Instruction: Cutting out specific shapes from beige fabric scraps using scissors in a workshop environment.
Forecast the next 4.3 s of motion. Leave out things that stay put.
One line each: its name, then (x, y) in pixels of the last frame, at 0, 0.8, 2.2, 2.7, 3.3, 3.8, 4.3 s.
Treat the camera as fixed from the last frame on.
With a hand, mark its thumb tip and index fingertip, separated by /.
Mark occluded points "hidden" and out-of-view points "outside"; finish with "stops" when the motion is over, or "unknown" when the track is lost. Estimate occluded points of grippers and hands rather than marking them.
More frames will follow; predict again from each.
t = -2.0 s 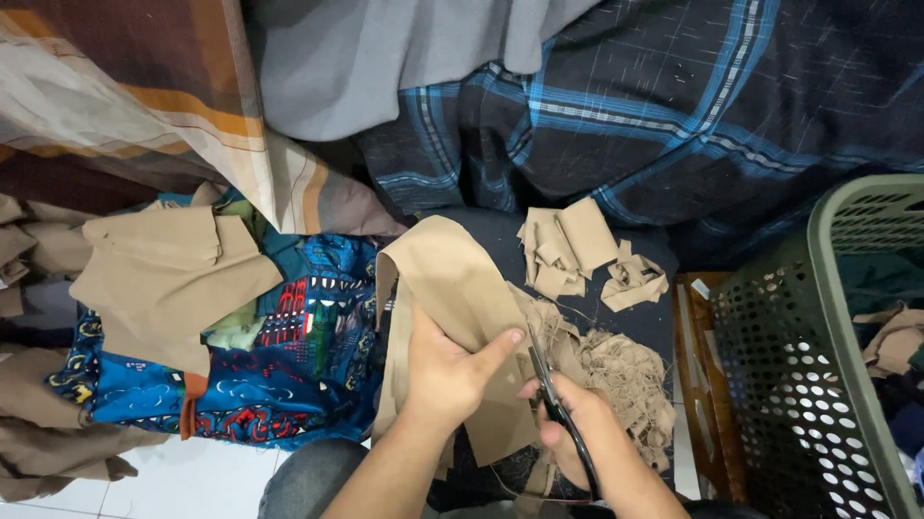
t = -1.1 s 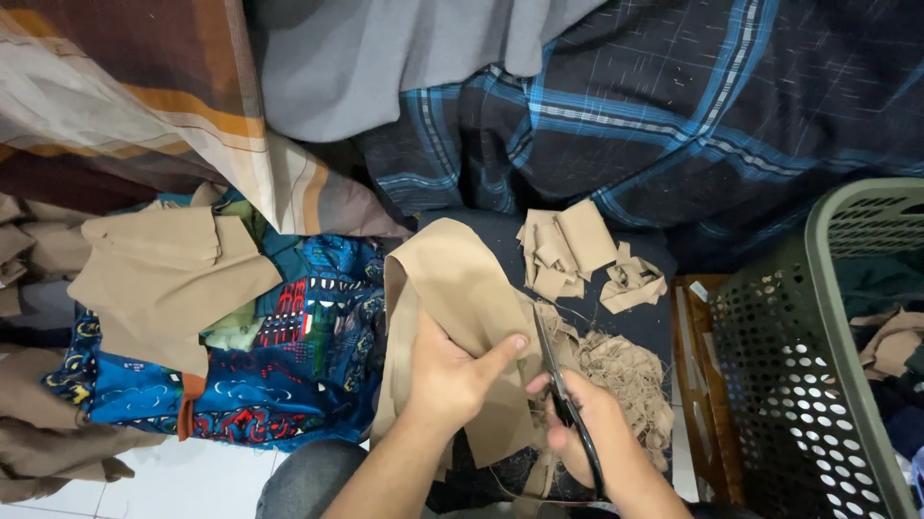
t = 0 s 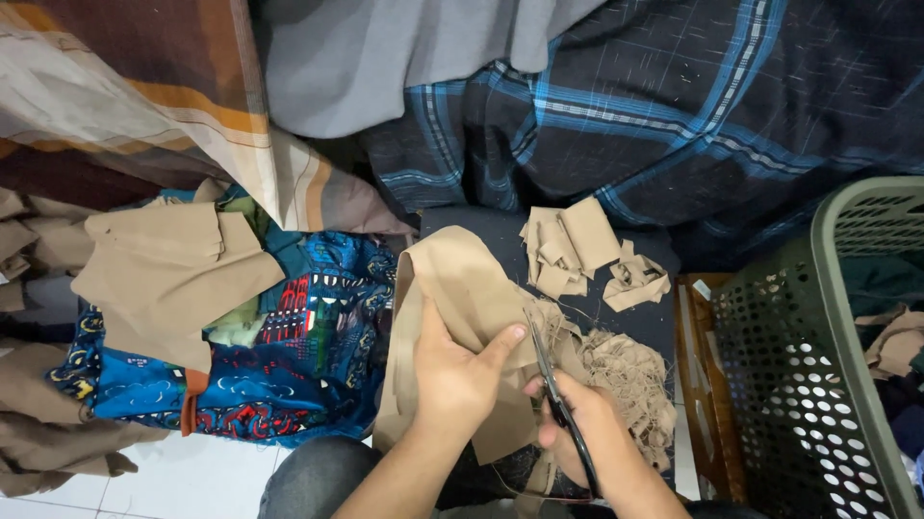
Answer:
black-handled scissors: (553, 394) (553, 396) (552, 395) (553, 393) (560, 393) (560, 394) (580, 379)
beige fabric piece: (468, 306) (468, 303) (464, 302) (466, 301) (484, 307) (485, 307) (493, 310)
left hand: (518, 326)/(452, 278) (516, 323)/(447, 275) (513, 320)/(453, 275) (515, 323)/(457, 280) (532, 338)/(473, 286) (532, 338)/(475, 290) (541, 346)/(484, 292)
right hand: (533, 424)/(523, 396) (533, 436)/(521, 396) (532, 428)/(525, 401) (531, 425)/(525, 401) (560, 423)/(529, 394) (555, 419)/(531, 392) (571, 402)/(555, 391)

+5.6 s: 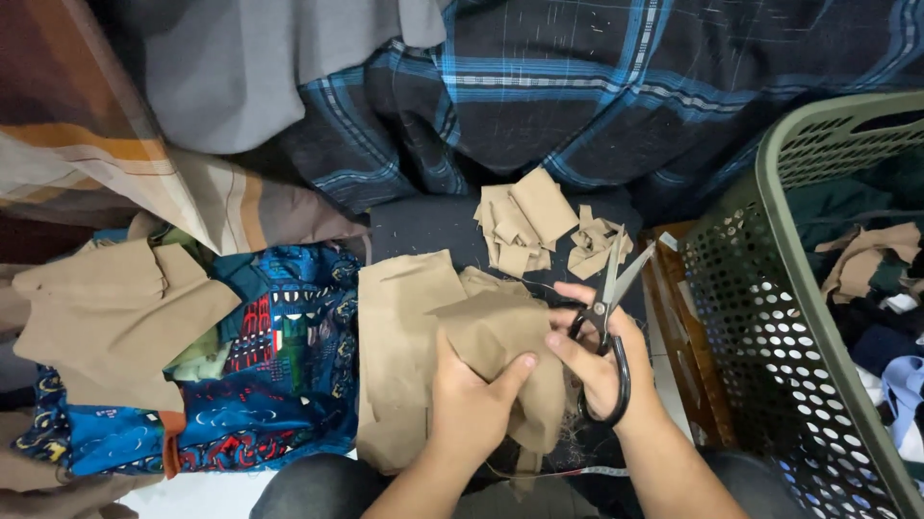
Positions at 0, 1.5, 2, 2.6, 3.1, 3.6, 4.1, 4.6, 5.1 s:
black-handled scissors: (599, 320) (533, 384) (537, 380) stops
beige fabric piece: (505, 346) (469, 334) (476, 337) stops
left hand: (529, 355)/(494, 315) (478, 337)/(458, 276) (491, 345)/(478, 281) (496, 351)/(485, 284) (498, 348)/(483, 281) (495, 346)/(479, 278) stops
right hand: (547, 334)/(556, 288) (544, 426)/(485, 362) (532, 422)/(494, 348) (531, 419)/(497, 353) (532, 413)/(505, 355) (528, 411)/(512, 358) (521, 408)/(518, 371) (516, 411)/(519, 375) (509, 416)/(528, 382)

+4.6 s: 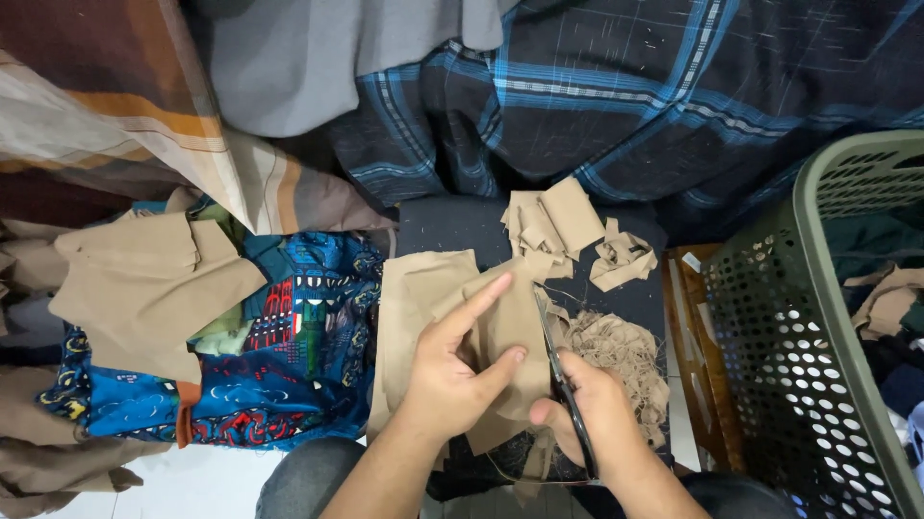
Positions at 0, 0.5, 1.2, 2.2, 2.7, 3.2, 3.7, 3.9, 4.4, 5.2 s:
black-handled scissors: (560, 381) (560, 380) (604, 353) (613, 358) (616, 351) (556, 386) stops
beige fabric piece: (507, 332) (507, 332) (528, 346) (548, 365) (511, 345) (510, 338) stops
left hand: (520, 348)/(509, 277) (519, 349)/(506, 278) (544, 365)/(533, 295) (565, 380)/(563, 361) (534, 351)/(519, 305) (530, 347)/(517, 289) (529, 349)/(512, 281) stops
right hand: (534, 414)/(535, 380) (525, 418)/(544, 387) (549, 365)/(560, 332) (564, 375)/(574, 310) (559, 370)/(575, 318) (545, 428)/(514, 337) (544, 425)/(518, 353) stops

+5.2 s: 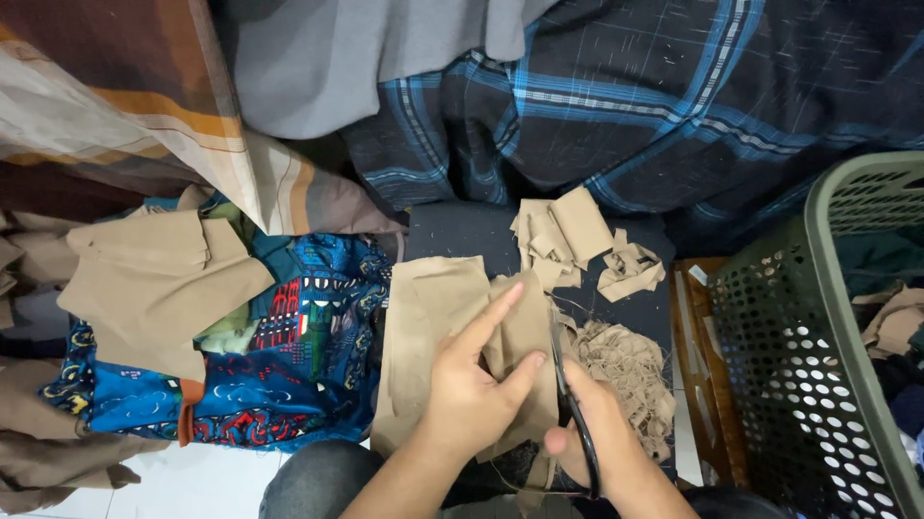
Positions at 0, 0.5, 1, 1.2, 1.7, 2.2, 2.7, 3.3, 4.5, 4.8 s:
black-handled scissors: (564, 394) (565, 393) (565, 393) (565, 393) (564, 390) (658, 333) (652, 336) (594, 371) (565, 406) (568, 404)
beige fabric piece: (520, 343) (522, 342) (521, 341) (521, 341) (522, 340) (573, 361) (572, 339) (505, 338) (513, 335) (518, 339)
left hand: (537, 354)/(523, 286) (539, 356)/(527, 289) (540, 355)/(525, 289) (538, 356)/(523, 290) (537, 355)/(520, 288) (591, 422)/(604, 359) (588, 405)/(582, 395) (527, 343)/(513, 315) (533, 351)/(522, 297) (539, 358)/(530, 300)
right hand: (549, 432)/(525, 364) (547, 426)/(527, 369) (541, 419)/(538, 384) (531, 412)/(541, 387) (535, 414)/(539, 384) (609, 338)/(611, 311) (597, 351)/(598, 315) (565, 392)/(551, 367) (552, 435)/(515, 347) (557, 439)/(525, 359)

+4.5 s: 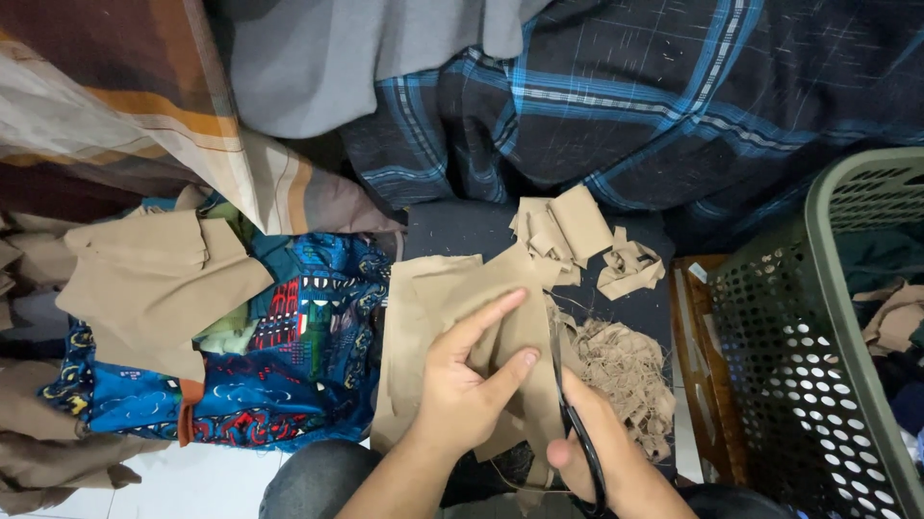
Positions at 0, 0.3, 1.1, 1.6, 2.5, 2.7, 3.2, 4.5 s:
right hand: (552, 434)/(515, 346) (557, 438)/(525, 358) (553, 430)/(526, 363) (548, 433)/(520, 361) (542, 428)/(527, 369) (541, 424)/(529, 378) (537, 424)/(533, 376) (551, 430)/(520, 365)

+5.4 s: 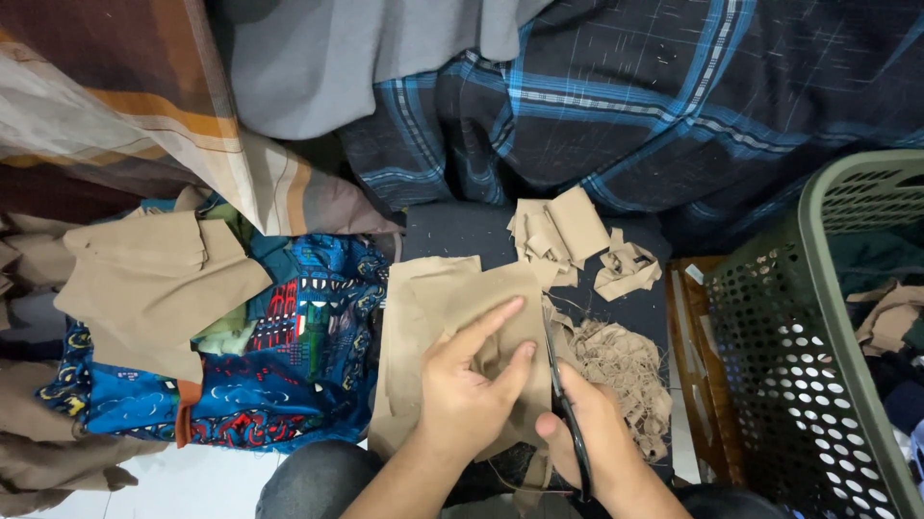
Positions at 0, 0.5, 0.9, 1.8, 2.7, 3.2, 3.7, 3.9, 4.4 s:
black-handled scissors: (560, 396) (558, 396) (557, 394) (567, 389) (571, 385) stops
beige fabric piece: (494, 342) (495, 337) (494, 336) (512, 341) (520, 347) stops
left hand: (529, 345)/(523, 301) (528, 343)/(513, 292) (527, 342)/(510, 291) (533, 352)/(523, 298) (541, 359)/(535, 305) stops
right hand: (541, 418)/(521, 371) (536, 416)/(523, 372) (532, 416)/(526, 381) (563, 422)/(528, 378) (557, 402)/(534, 366) (550, 402)/(539, 374) (552, 403)/(543, 381) stops

